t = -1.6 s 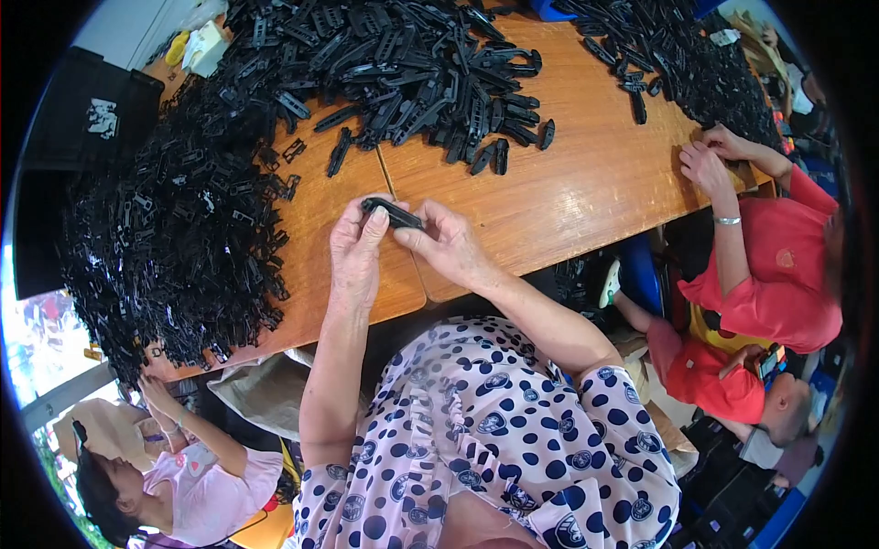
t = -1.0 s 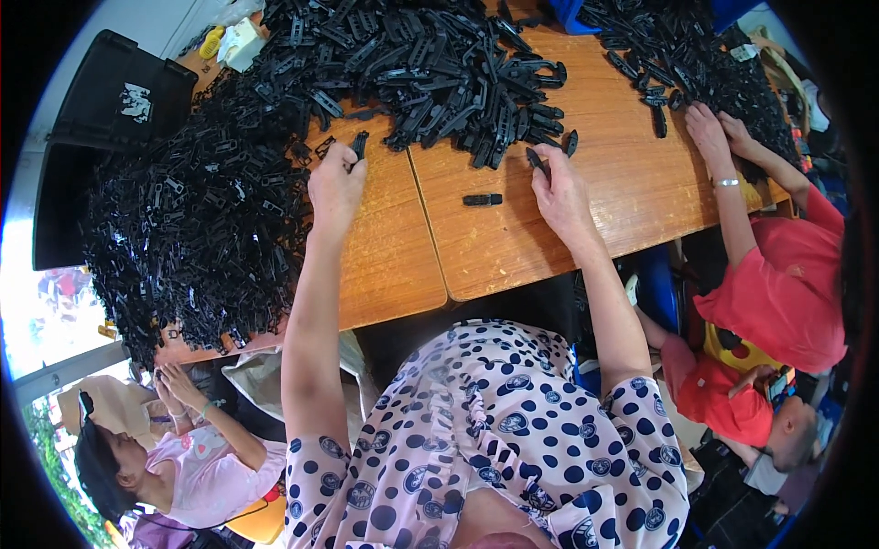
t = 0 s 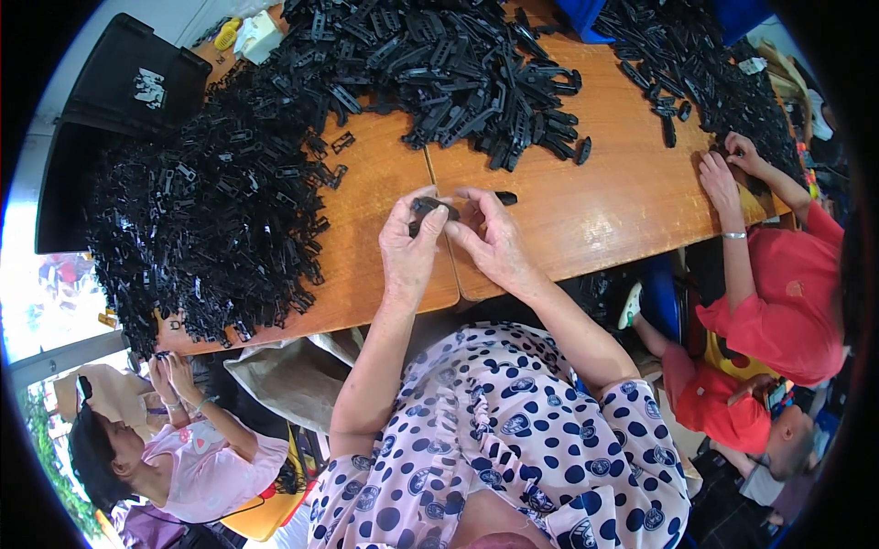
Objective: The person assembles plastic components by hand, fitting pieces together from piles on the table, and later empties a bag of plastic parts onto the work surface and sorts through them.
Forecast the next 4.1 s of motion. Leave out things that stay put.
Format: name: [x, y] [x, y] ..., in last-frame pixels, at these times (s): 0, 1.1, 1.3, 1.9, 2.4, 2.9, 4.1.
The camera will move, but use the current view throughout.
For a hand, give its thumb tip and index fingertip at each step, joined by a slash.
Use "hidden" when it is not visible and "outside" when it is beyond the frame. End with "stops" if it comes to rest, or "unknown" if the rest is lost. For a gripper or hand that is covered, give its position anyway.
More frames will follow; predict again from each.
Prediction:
black plastic clip assembly: [415, 228] [392, 200] [388, 195] [448, 256] [392, 292] [285, 375] hidden
short black plastic clip piece: [503, 198] [482, 180] [478, 176] [455, 190] [389, 245] hidden hidden
long black plastic clip piece: hidden [383, 128] [411, 162] [441, 184] [387, 239] [278, 359] hidden
left hand: [441, 209]/[432, 193] [371, 127]/[371, 119] [400, 151]/[393, 156] [454, 197]/[449, 186] [383, 248]/[377, 232] [277, 361]/[273, 354] [401, 164]/[393, 150]
right hand: [449, 221]/[453, 203] [494, 207]/[485, 185] [472, 190]/[479, 178] [472, 207]/[478, 200] [409, 262]/[410, 235] [398, 302]/[392, 260] [496, 187]/[489, 168]

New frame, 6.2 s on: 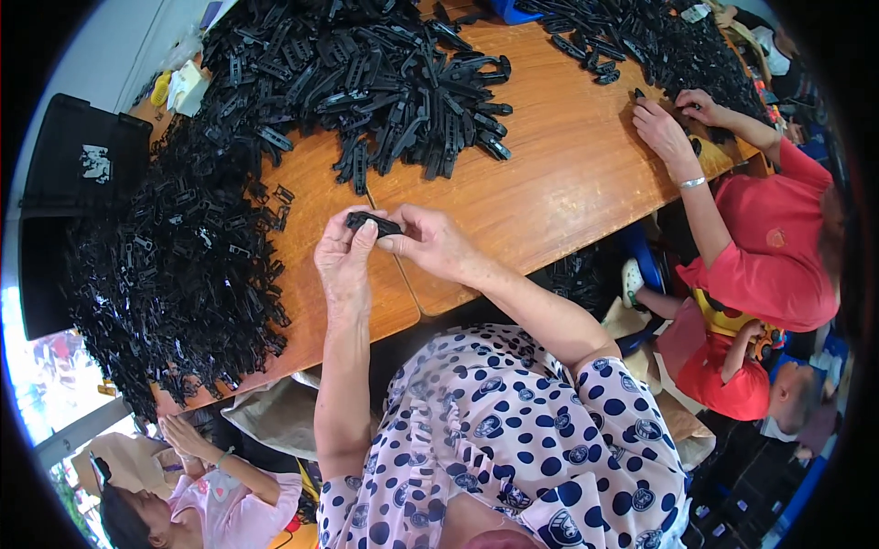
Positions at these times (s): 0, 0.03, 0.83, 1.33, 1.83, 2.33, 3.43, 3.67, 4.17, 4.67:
long black plastic clip piece: [371, 222] [372, 220] hidden hidden [372, 203] [373, 226] hidden hidden hidden hidden
long black plastic clip piece: hidden hidden hidden [405, 146] [400, 180] [396, 204] hidden hidden hidden hidden
short black plastic clip piece: hidden hidden [489, 148] [468, 158] [415, 190] [412, 210] hidden hidden hidden hidden
long black plastic clip piece: hidden hidden hidden hidden hidden hidden hidden hidden [309, 161] [375, 207]
short black plastic clip piece: hidden hidden hidden hidden hidden hidden hidden hidden [484, 147] [392, 219]
left hand: [372, 224]/[364, 207] [374, 221]/[367, 204] [401, 151]/[391, 140] [406, 153]/[395, 146] [393, 185]/[389, 183] [395, 205]/[380, 194] [276, 286]/[265, 276] [263, 160]/[247, 143] [314, 174]/[299, 156] [369, 209]/[362, 200]
right hand: [379, 243]/[389, 235] [381, 242]/[391, 235] [498, 158]/[501, 144] [476, 171]/[472, 157] [426, 200]/[424, 183] [409, 220]/[419, 197] [494, 194]/[491, 187] [536, 175]/[537, 167] [490, 156]/[489, 137] [402, 225]/[393, 215]

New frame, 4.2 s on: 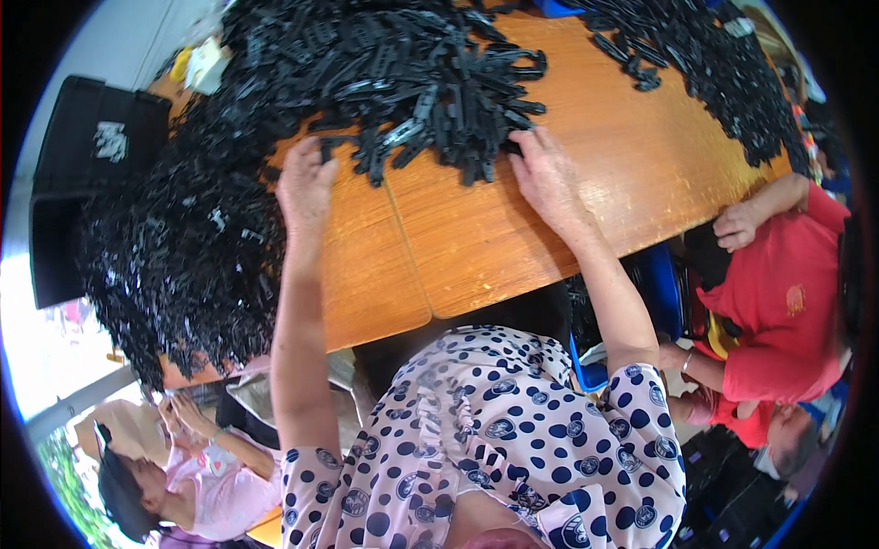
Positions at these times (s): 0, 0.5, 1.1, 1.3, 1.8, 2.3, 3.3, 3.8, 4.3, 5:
long black plastic clip piece: [327, 148] [392, 202] [392, 228] [395, 228] [379, 190] [378, 219] [377, 274] [355, 267] [358, 282] [381, 276]
short black plastic clip piece: [511, 147] [409, 217] [408, 230] [412, 231] hidden hidden hidden hidden hidden hidden
long black plastic clip piece: hidden hidden hidden hidden hidden [403, 131] [382, 230] [364, 230] [359, 249] [391, 236]
short black plastic clip piece: hidden hidden hidden hidden hidden hidden [522, 182] [536, 150] [557, 192] [557, 192]
short black plastic clip piece: hidden hidden hidden hidden hidden hidden hidden [548, 159] [573, 141] [587, 138]
left hand: [332, 162]/[317, 143] [385, 205]/[379, 194] [405, 232]/[396, 211] [407, 234]/[401, 214] [389, 173]/[390, 168] [392, 143]/[392, 128] [392, 250]/[377, 233] [353, 233]/[348, 233] [342, 243]/[347, 249] [380, 240]/[375, 242]
right hand: [516, 157]/[516, 137] [419, 225]/[410, 212] [419, 231]/[426, 218] [410, 247]/[418, 238] [528, 134]/[537, 124] [532, 143]/[526, 129] [541, 169]/[535, 156] [534, 174]/[544, 140] [575, 127]/[570, 114] [500, 258]/[483, 244]

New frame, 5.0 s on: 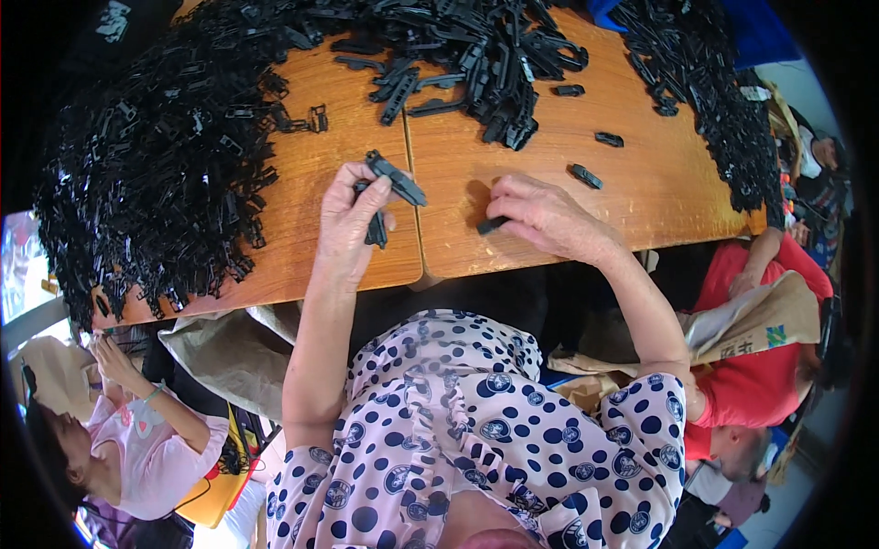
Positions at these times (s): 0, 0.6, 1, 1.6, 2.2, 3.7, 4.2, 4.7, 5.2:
long black plastic clip piece: [374, 222] [384, 207] hidden hidden hidden hidden hidden hidden hidden
short black plastic clip piece: [493, 224] [420, 186] [432, 193] hidden hidden hidden hidden hidden hidden
short black plastic clip piece: [585, 176] [585, 176] [585, 176] [582, 171] [492, 151] [271, 302] hidden hidden hidden
short black plastic clip piece: [608, 139] [608, 139] [608, 139] [608, 139] [608, 139] [608, 139] [608, 139] [601, 136] [566, 129]
long black plastic clip piece: [398, 96] [398, 96] [398, 96] [398, 96] [389, 71] [275, 300] [234, 385] hidden hidden
long black plastic clip piece: hidden hidden hidden hidden hidden [360, 100] [360, 100] [358, 103] [320, 116]
left hand: [383, 179]/[375, 182] [414, 191]/[396, 184] [420, 191]/[412, 171] [350, 115]/[370, 98] [377, 104]/[399, 91] [287, 300]/[284, 279] [241, 385]/[232, 372] [353, 116]/[349, 98] [311, 135]/[306, 122]
right hand: [506, 229]/[493, 211] [428, 203]/[429, 184] [426, 208]/[428, 194] [586, 184]/[589, 163] [477, 163]/[483, 145] [308, 303]/[298, 273] [267, 373]/[242, 332] [593, 157]/[597, 142] [558, 135]/[561, 110]

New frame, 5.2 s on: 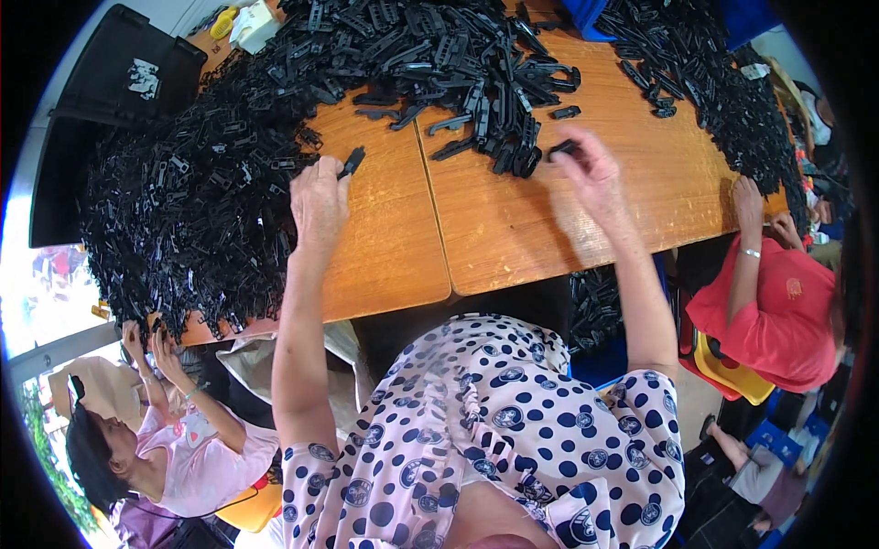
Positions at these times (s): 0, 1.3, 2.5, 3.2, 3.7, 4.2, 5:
short black plastic clip piece: [563, 150] [445, 214] hidden hidden hidden hidden hidden
long black plastic clip piece: [350, 163] [426, 207] [410, 228] [405, 219] [433, 212] [424, 223] [408, 243]
short black plastic clip piece: [564, 113] [564, 113] [441, 180] [432, 199] [464, 191] hidden hidden
long black plastic clip piece: hidden hidden [423, 180] [416, 198] [444, 182] hidden hidden
long black plastic clip piece: hidden hidden [445, 123] [445, 123] [445, 123] [447, 138] [433, 211]
short black plastic clip piece: hidden hidden hidden hidden [534, 159] [533, 158] [451, 213]
left hand: [345, 180]/[339, 170] [430, 209]/[427, 192] [417, 192]/[421, 185] [430, 203]/[424, 195] [446, 173]/[445, 168] [437, 146]/[429, 139] [432, 200]/[435, 210]
right hand: [555, 158]/[553, 135] [437, 226]/[441, 218] [464, 173]/[441, 175] [436, 209]/[436, 205] [450, 205]/[454, 204] [522, 180]/[528, 165] [459, 220]/[456, 204]

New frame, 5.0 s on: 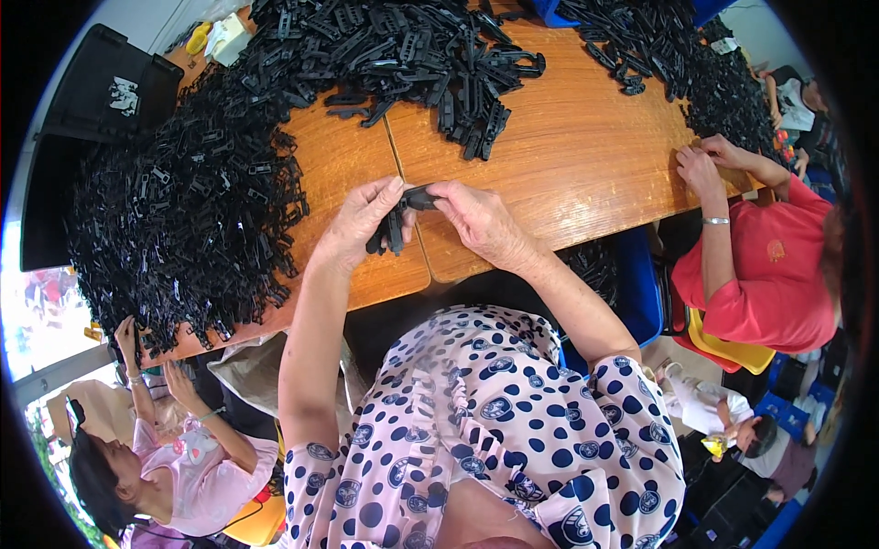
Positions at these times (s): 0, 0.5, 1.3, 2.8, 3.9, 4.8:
long black plastic clip piece: [387, 233] [391, 253] [310, 384] hidden hidden hidden
long black plastic clip piece: [409, 199] [372, 212] [289, 359] hidden hidden hidden
short black plastic clip piece: [426, 198] [380, 208] [289, 363] hidden hidden hidden
long black plastic clip piece: hidden hidden hidden [374, 170] [393, 251] [392, 214]
short black plastic clip piece: hidden hidden hidden [528, 115] [412, 249] [412, 223]
left hand: [408, 189]/[412, 199] [385, 212]/[379, 207] [290, 363]/[283, 354] [368, 175]/[361, 157] [399, 242]/[403, 232] [393, 213]/[394, 202]
right hand: [436, 207]/[432, 191] [396, 217]/[395, 211] [312, 368]/[307, 343] [526, 104]/[525, 86] [413, 250]/[400, 241] [404, 238]/[414, 227]

